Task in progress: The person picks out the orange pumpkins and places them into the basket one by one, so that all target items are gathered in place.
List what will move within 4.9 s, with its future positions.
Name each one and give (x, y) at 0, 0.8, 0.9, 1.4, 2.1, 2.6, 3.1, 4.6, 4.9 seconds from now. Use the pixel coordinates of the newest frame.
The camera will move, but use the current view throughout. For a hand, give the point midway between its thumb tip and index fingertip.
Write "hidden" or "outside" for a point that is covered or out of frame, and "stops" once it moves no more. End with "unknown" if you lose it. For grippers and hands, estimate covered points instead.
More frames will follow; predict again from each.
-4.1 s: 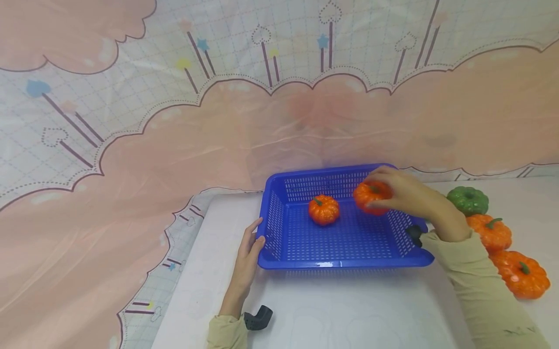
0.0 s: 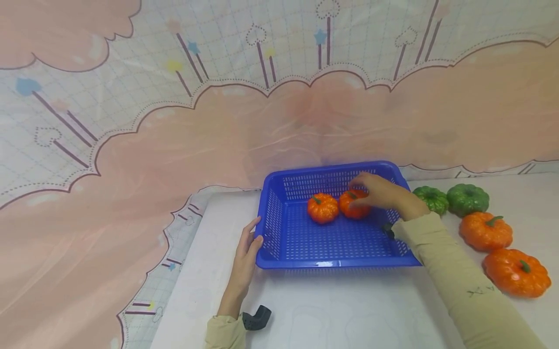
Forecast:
right hand: (343, 197) (351, 191) (353, 191) (361, 188) (378, 187) (388, 188) (399, 192) (441, 206) (446, 208)

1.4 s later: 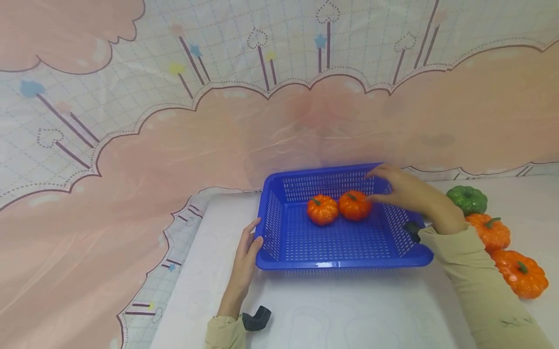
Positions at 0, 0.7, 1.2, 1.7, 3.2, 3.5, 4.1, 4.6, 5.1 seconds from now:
right hand: (360, 189) (377, 188) (387, 190) (398, 193) (439, 207) (444, 209) (457, 214) (458, 220) (464, 226)

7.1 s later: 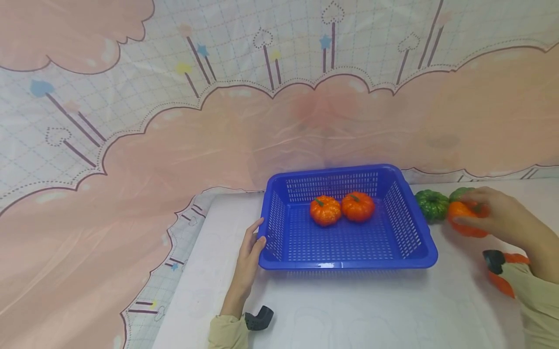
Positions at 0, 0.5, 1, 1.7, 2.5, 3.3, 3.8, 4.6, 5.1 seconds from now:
medium orange pumpkin: (470, 217) (459, 211) (447, 205) (437, 198) (412, 194) (393, 194) (379, 198) (363, 206) (358, 209)
right hand: (448, 212) (437, 206) (426, 199) (416, 193) (394, 189) (374, 191) (361, 196) (346, 204) (341, 209)

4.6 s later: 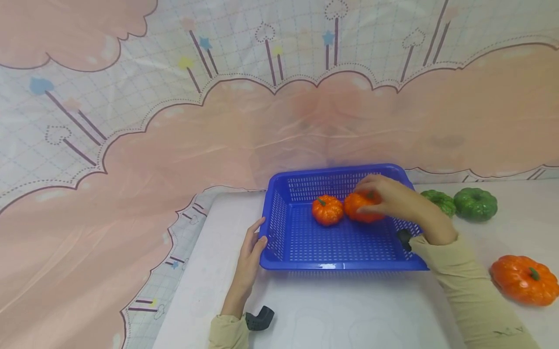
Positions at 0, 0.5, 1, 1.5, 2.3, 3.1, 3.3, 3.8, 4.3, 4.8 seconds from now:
medium orange pumpkin: (366, 206) (361, 208) (354, 212) (350, 215) (345, 219) (337, 223) (336, 224) (337, 228) stops
right hand: (349, 204) (343, 208) (336, 210) (332, 215) (326, 218) (319, 221) (317, 223) stops

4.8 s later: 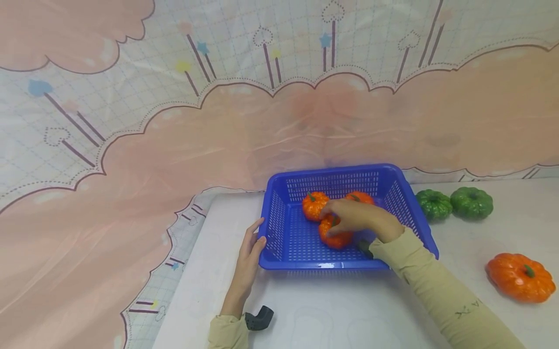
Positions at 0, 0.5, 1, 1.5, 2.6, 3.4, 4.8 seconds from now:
right hand: (318, 226) (320, 224) (327, 222) (338, 220) (367, 215) (389, 217) (428, 227)

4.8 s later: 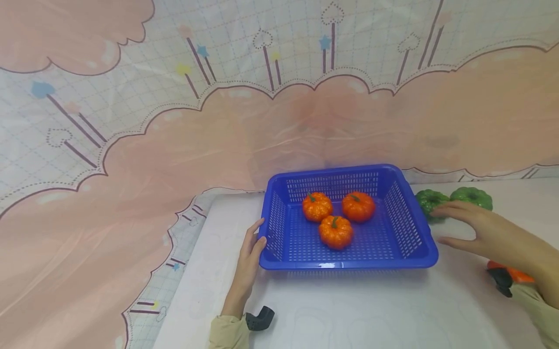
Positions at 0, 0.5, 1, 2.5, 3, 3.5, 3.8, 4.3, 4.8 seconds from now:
large orange pumpkin: (513, 273) (513, 273) (513, 273) (513, 273) (512, 270) (512, 269) (506, 263) (492, 251) (478, 242)
right hand: (427, 229) (442, 233) (461, 240) unknown

